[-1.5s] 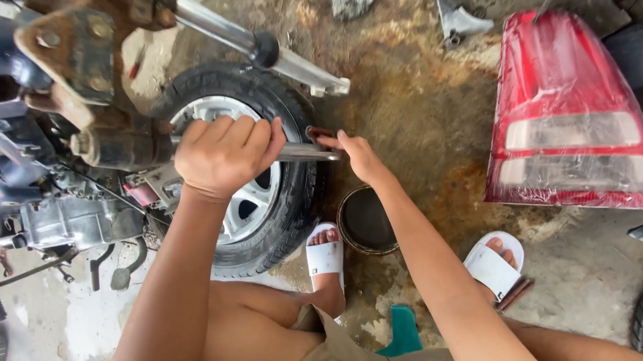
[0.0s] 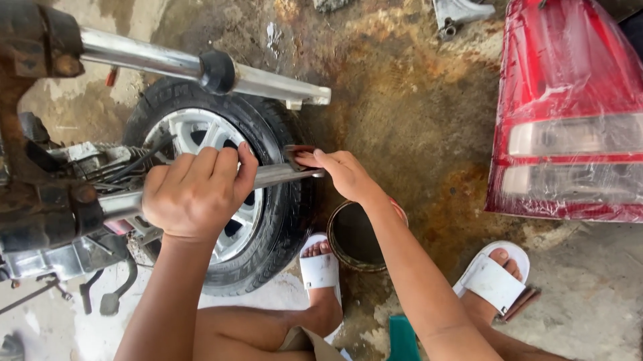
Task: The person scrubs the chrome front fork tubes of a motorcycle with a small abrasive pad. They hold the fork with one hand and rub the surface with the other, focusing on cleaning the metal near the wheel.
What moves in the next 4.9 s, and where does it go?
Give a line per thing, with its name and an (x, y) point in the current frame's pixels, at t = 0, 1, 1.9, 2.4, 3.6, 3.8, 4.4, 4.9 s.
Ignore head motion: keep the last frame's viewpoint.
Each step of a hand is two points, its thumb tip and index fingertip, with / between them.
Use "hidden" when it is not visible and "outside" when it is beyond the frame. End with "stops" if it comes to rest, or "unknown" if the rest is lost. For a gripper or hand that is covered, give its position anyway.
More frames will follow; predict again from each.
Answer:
folded reddish-brown abrasive pad: (300, 153) (330, 168) (361, 221) (303, 147) (303, 157) (301, 156) (305, 151) (306, 148)
chrome motorcycle front fork: (141, 203) (156, 197) stops
left hand: (233, 147)/(223, 170) (248, 150)/(239, 175) (256, 159)/(241, 179) (254, 154)/(242, 177) (258, 155)/(245, 179) (256, 152)/(244, 178) (254, 158)/(244, 173) (252, 156)/(244, 171)
right hand: (314, 151)/(297, 157) (334, 168)/(329, 153) (354, 226)/(349, 220) (317, 158)/(306, 150) (300, 168)/(304, 155) (298, 166)/(310, 158) (307, 162)/(325, 158) (307, 163)/(322, 158)

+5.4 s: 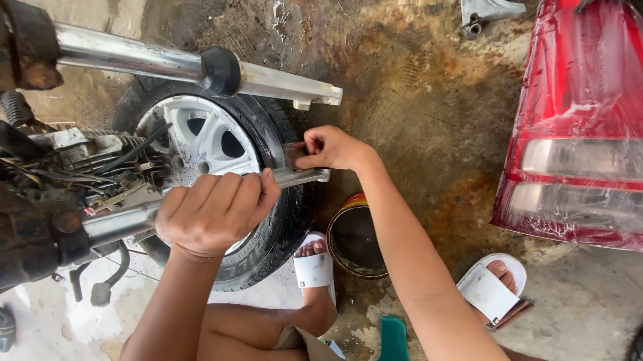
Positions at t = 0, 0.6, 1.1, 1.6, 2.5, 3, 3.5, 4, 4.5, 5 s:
folded reddish-brown abrasive pad: (297, 151) (301, 158) (295, 154) (313, 150) (307, 153) (308, 153) (314, 155) (325, 153) (309, 155) (305, 156)
right hand: (296, 166)/(313, 157) (298, 172)/(315, 162) (298, 168)/(309, 153) (306, 167)/(316, 142) (303, 167)/(313, 152) (303, 167)/(314, 162) (307, 167)/(319, 161) (319, 165)/(332, 161) (305, 169)/(315, 156) (296, 175)/(305, 159)

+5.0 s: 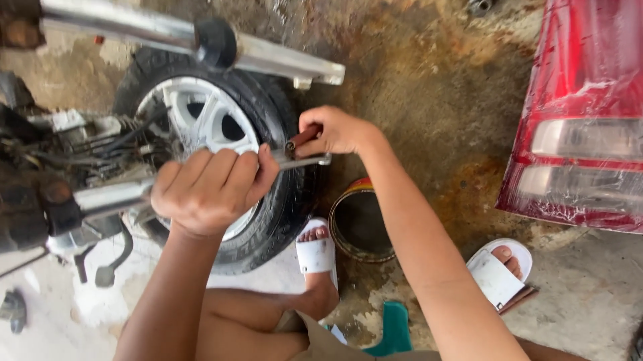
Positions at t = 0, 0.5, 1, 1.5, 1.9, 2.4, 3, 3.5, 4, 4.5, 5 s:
folded reddish-brown abrasive pad: (303, 137) (307, 135) (313, 134) (320, 133) (315, 134) (322, 130) (367, 102) (334, 133) (328, 128) (306, 134) (302, 143)
chrome motorcycle front fork: (145, 191) (144, 194) (145, 193) (145, 194) (144, 194) (144, 191) (146, 192) (146, 194) (147, 194) (149, 191) (158, 187)
left hand: (252, 146)/(242, 167) (250, 146)/(242, 167) (249, 145)/(242, 166) (248, 145)/(240, 164) (246, 151)/(237, 167) (246, 134)/(237, 176) (250, 138)/(238, 178) (239, 132)/(234, 165) (241, 123)/(233, 165) (256, 134)/(243, 155) (260, 146)/(247, 166)
right hand: (295, 157)/(304, 141) (297, 151)/(306, 139) (307, 146)/(317, 138) (314, 144)/(327, 142) (308, 148)/(322, 141) (316, 136)/(328, 140) (363, 106)/(380, 114) (336, 140)/(330, 130) (332, 138)/(328, 125) (318, 139)/(311, 148) (315, 148)/(306, 155)

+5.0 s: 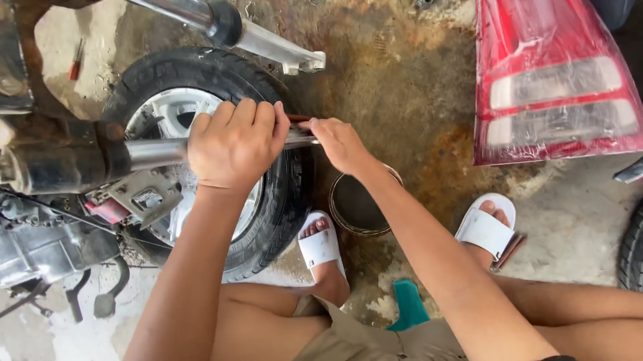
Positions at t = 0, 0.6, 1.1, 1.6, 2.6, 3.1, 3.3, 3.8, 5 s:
left hand: (272, 105)/(259, 128) (267, 104)/(256, 128) (275, 105)/(262, 128) (280, 101)/(265, 127) (278, 98)/(264, 130) (275, 98)/(263, 130) (276, 100)/(262, 129) (274, 101)/(261, 131) (288, 126)/(274, 143)
right hand: (313, 120)/(303, 134) (300, 119)/(293, 128) (315, 111)/(299, 125) (327, 96)/(293, 124) (329, 93)/(303, 117) (326, 97)/(306, 122) (321, 108)/(302, 123) (326, 98)/(304, 118) (299, 157)/(286, 122)

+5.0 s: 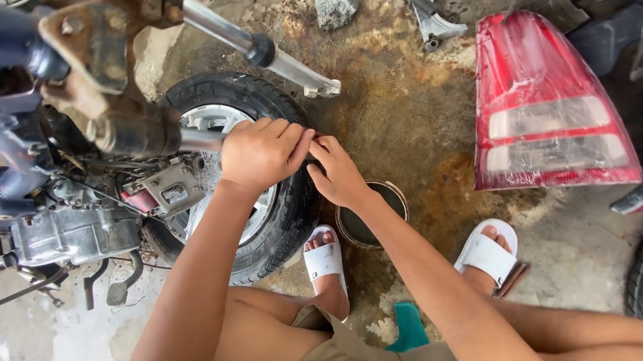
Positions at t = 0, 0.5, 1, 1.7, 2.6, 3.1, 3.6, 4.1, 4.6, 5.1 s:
folded reddish-brown abrasive pad: hidden (282, 128) (297, 130) (284, 125) (287, 129) (298, 135) (307, 135) (286, 124) (305, 134) (279, 125)
chrome motorcycle front fork: (216, 141) (240, 127) (236, 124) (238, 127) (228, 133) (231, 129) (229, 131) (230, 134) (231, 132) (228, 141)
left hand: (302, 131)/(288, 144) (223, 186)/(220, 187) (262, 139)/(235, 129) (259, 135)/(251, 130) (255, 132)/(255, 127) (254, 129)/(258, 123) (252, 129)/(258, 128) (249, 128)/(260, 130) (260, 121)/(261, 125) (248, 118)/(262, 108)
right hand: (309, 164)/(300, 134) (287, 161)/(283, 139) (303, 153)/(292, 141) (307, 150)/(285, 140) (307, 148)/(291, 141) (311, 147)/(295, 141) (321, 155)/(307, 148) (296, 149)/(280, 143) (324, 154)/(309, 145) (297, 162)/(276, 146)

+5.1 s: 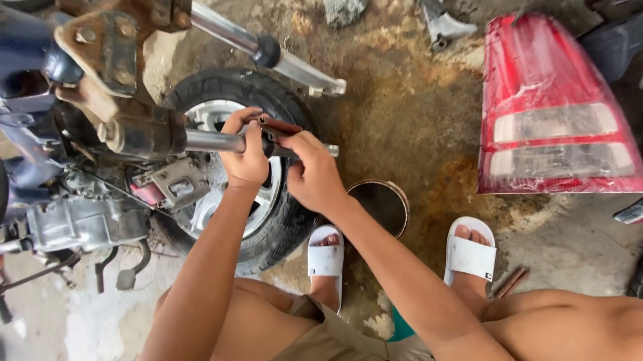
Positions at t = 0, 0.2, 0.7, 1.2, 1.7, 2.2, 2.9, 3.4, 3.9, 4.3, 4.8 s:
folded reddish-brown abrasive pad: (279, 126) (307, 134) (297, 130) (280, 127) (293, 127) (329, 108) (346, 122) (314, 130) (305, 139) (322, 140) (322, 136)
left hand: (248, 120)/(262, 110) (252, 120)/(260, 101) (251, 120)/(256, 102) (247, 121)/(253, 102) (253, 120)/(260, 104) (260, 125)/(270, 125) (257, 128)/(263, 134) stops
right hand: (296, 163)/(276, 147) (315, 163)/(301, 149) (313, 153)/(295, 141) (302, 155)/(277, 145) (299, 135)/(294, 133) (339, 105)/(338, 103) (348, 140)/(351, 123) (321, 141)/(313, 135) (313, 148)/(314, 135) (320, 144)/(314, 135) (324, 145)/(318, 136)

